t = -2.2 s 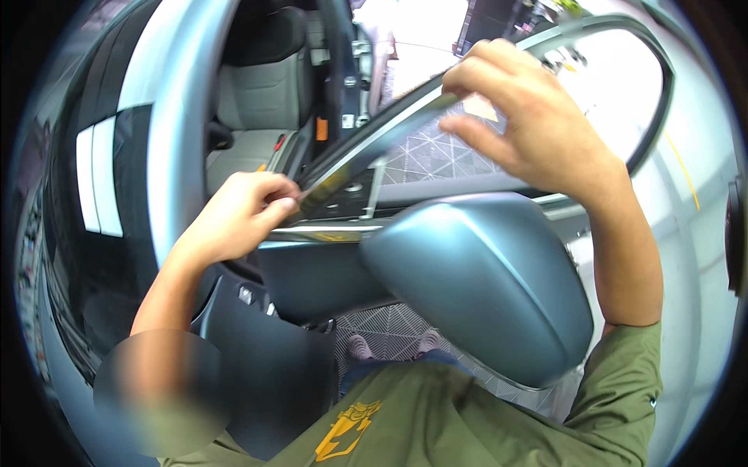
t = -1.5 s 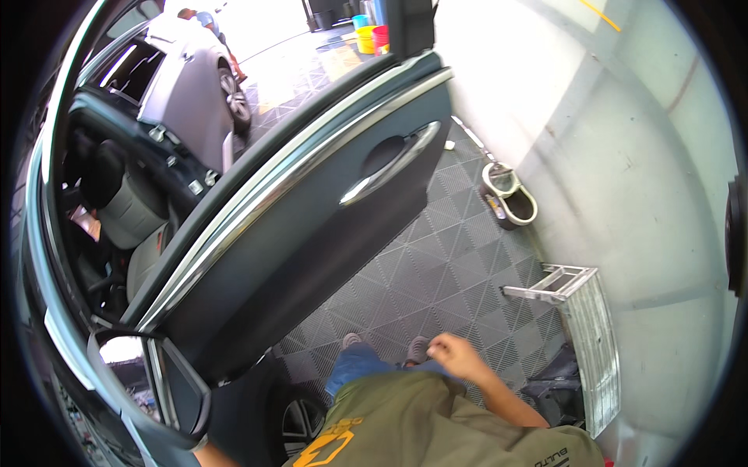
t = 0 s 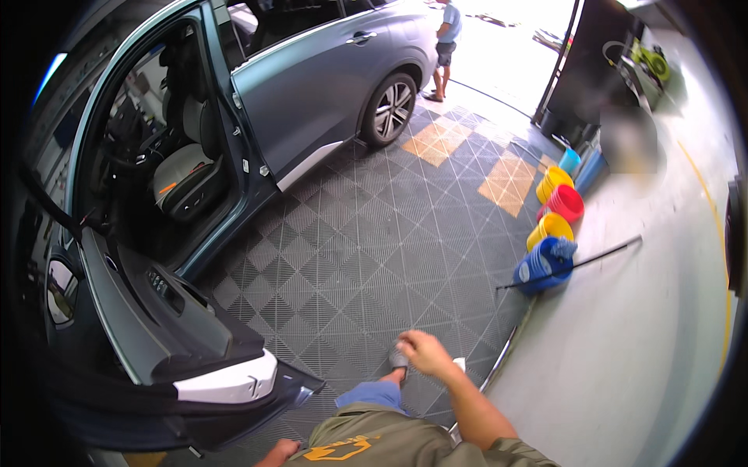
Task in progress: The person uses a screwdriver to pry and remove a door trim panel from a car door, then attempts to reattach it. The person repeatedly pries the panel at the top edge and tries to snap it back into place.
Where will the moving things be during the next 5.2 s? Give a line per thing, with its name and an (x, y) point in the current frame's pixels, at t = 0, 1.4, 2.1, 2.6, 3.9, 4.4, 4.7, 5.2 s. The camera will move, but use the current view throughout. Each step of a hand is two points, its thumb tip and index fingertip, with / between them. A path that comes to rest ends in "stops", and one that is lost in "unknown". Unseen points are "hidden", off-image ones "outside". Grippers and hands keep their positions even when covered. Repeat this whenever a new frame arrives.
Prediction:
left hand: (301, 444)/(299, 449) (446, 100)/(443, 104) (417, 15)/(414, 14) (419, 2)/outside (434, 7)/(434, 7) (437, 8)/(437, 7) (440, 7)/(439, 7) (431, 12)/(429, 11)
right hand: (399, 346)/(401, 337) (502, 113)/(503, 117) (470, 41)/(469, 43) (447, 27)/(445, 29) (382, 49)/(377, 48) (383, 49)/(379, 49) (383, 48)/(377, 47) (387, 45)/(386, 48)

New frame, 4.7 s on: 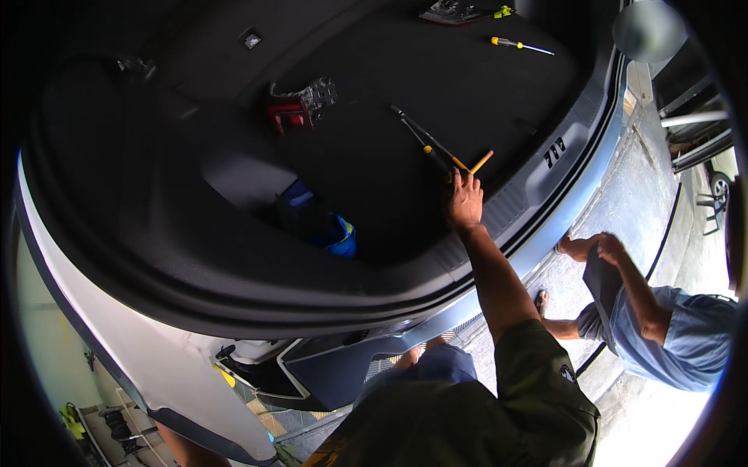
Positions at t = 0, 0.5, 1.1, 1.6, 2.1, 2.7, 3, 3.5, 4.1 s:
yellow and black flathead screwdriver: (429, 151) (416, 166) outside (148, 345) (117, 263) (121, 247) (109, 216) (101, 199) (103, 166)
left hand: (120, 359)/(105, 337) (126, 306)/(112, 283) (215, 358)/(219, 349) (227, 376)/(230, 369) (181, 329)/(184, 328) (120, 253)/(125, 255) (107, 223)/(111, 222) (100, 211)/(103, 210) (102, 183)/(103, 182)
right hand: (450, 190)/(454, 167) (417, 194)/(419, 190) outside (158, 348)/(154, 335) (121, 266)/(120, 256) (125, 250)/(127, 246) (114, 218)/(116, 217) (105, 200)/(105, 199) (105, 168)/(106, 166)

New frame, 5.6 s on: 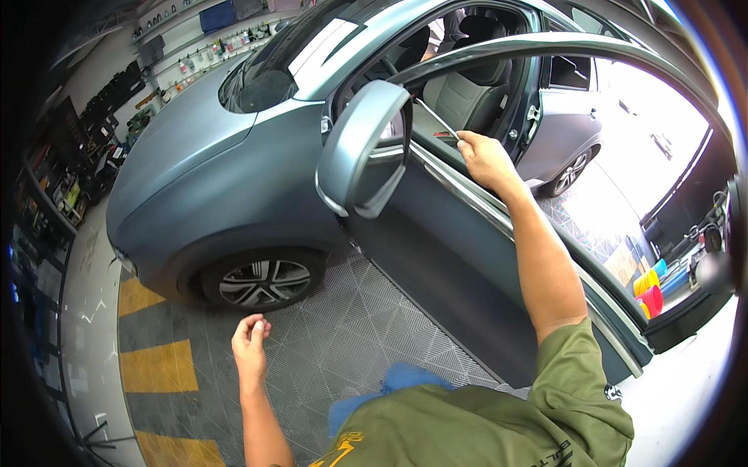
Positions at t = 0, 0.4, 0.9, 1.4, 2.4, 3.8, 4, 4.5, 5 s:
yellow and black flathead screwdriver: (456, 137) hidden hidden hidden hidden (334, 145) (337, 147) (331, 140) (328, 142)
blue-gray front car door with side mirror: (491, 239) (491, 239) (498, 241) (484, 255) (490, 246) (509, 268) (506, 265) (508, 269) (513, 265)
left hand: (260, 323)/(263, 318) (289, 168)/(293, 164) (371, 109)/(373, 93) (373, 110)/(375, 96) (360, 99)/(370, 98) (373, 97)/(380, 100) stops
right hand: (462, 142)/(460, 135) (427, 131)/(425, 130) (409, 126)/(413, 136) (409, 131)/(411, 139) (444, 106)/(448, 107) (339, 132)/(344, 139) (342, 133)/(347, 141) (334, 127)/(338, 136) (333, 130)/(338, 135)

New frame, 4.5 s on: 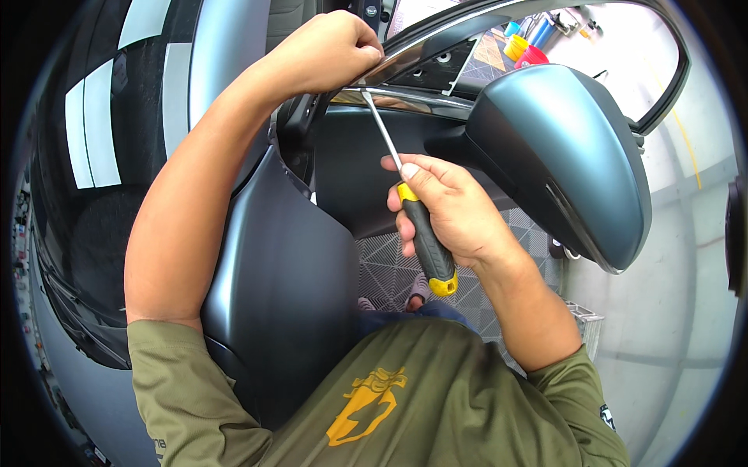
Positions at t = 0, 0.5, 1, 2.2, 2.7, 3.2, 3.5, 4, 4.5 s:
yellow and black flathead screwdriver: (406, 188) (381, 195) (376, 198) (415, 169) (560, 241) outside outside outside outside
blue-gray front car door with side mirror: (514, 134) (509, 132) (510, 127) (517, 139) (515, 120) (493, 106) (466, 82) (450, 54) (449, 63)
left hand: (372, 53)/(369, 60) (373, 53)/(370, 55) (346, 55)/(361, 61) (381, 58)/(367, 59) (375, 78)/(364, 72) (337, 50)/(355, 47) (368, 29)/(372, 41) (348, 42)/(350, 54) (338, 68)/(344, 74)
right hand: (401, 165)/(383, 169) (380, 170)/(362, 167) (371, 174)/(352, 179) (411, 158)/(401, 163) (564, 254)/(528, 242) outside outside outside outside

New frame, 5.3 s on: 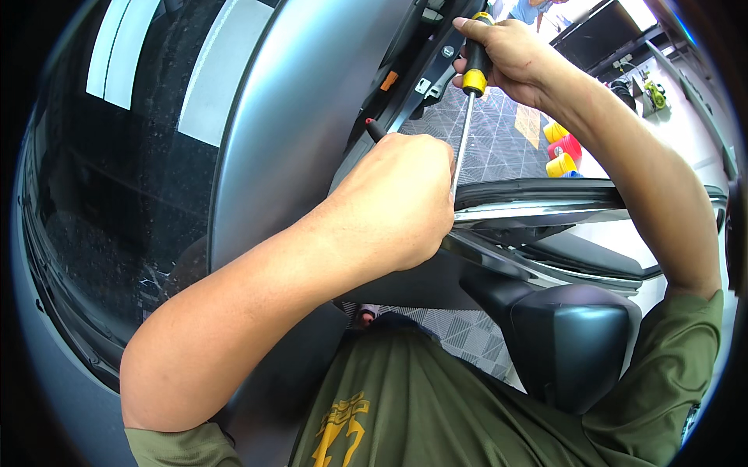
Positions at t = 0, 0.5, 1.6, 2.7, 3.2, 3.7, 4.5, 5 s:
yellow and black flathead screwdriver: (473, 84) (471, 82) (469, 88) hidden (533, 418) (525, 406) (631, 334) (675, 297)
blue-gray front car door with side mirror: (543, 274) (544, 272) (543, 262) (534, 260) (526, 242) (526, 243) (532, 258) (532, 258)
left hand: (438, 194)/(430, 185) (438, 192)/(431, 183) (457, 181)/(436, 184) (484, 182)/(437, 181) (436, 125)/(393, 130) (433, 135)/(394, 139) (506, 253)/(487, 222) (527, 272)/(516, 259)
right hand: (455, 21)/(462, 39) (451, 22)/(457, 39) (447, 32)/(456, 53) unknown

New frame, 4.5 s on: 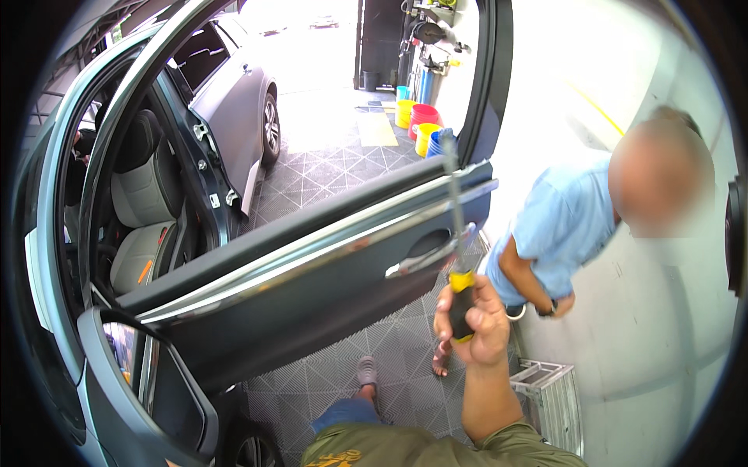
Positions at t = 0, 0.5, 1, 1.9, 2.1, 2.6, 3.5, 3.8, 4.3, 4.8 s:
yellow and black flathead screwdriver: (460, 279) (544, 124) (549, 118) (530, 234) (522, 216) (468, 167) (311, 148) (273, 166) (184, 194) (105, 263)
blue-gray front car door with side mirror: (327, 263) (327, 263) (327, 263) (327, 263) (327, 263) (327, 263) (327, 263) (327, 263) (285, 362) (290, 381)
left hand: (131, 336)/(121, 325) (270, 315)/(262, 309) (368, 329)/(359, 329) (551, 138)/(564, 149) (519, 126)/(536, 136) (459, 98)/(479, 106) (328, 66)/(334, 64) (269, 125)/(258, 136) (200, 249)/(198, 267) (121, 387)/(128, 403)
right hand: (475, 315)/(459, 271) (541, 149)/(533, 132) (545, 128)/(546, 126) (538, 239)/(534, 234) (528, 218)/(525, 215) (474, 168)/(472, 166) (323, 144)/(311, 145) (283, 156)/(272, 165) (192, 184)/(180, 194) (112, 250)/(99, 260)

